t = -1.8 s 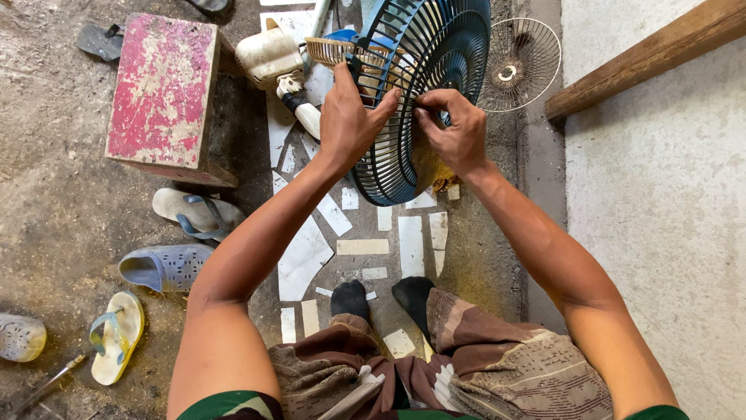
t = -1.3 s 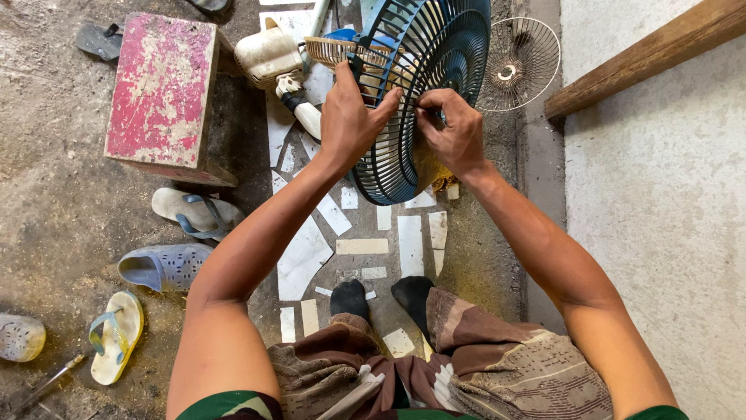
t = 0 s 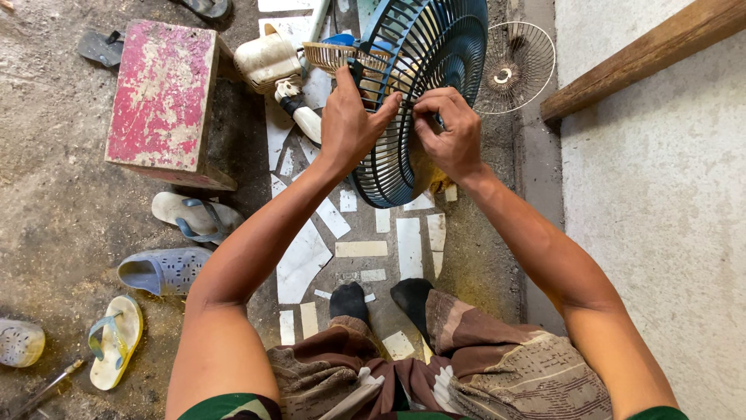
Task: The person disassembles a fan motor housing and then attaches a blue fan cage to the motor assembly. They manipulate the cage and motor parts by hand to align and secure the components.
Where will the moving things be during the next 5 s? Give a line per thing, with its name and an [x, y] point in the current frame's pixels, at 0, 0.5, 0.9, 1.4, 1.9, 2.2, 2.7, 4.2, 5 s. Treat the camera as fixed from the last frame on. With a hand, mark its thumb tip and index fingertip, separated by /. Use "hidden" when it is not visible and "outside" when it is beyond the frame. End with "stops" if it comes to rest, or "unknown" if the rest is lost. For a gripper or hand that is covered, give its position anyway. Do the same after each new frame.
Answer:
left hand: [399, 94]/[362, 79] [397, 93]/[362, 77] [398, 93]/[363, 76] [397, 94]/[361, 77] [400, 87]/[367, 77] [397, 83]/[375, 77] [402, 84]/[379, 80] stops

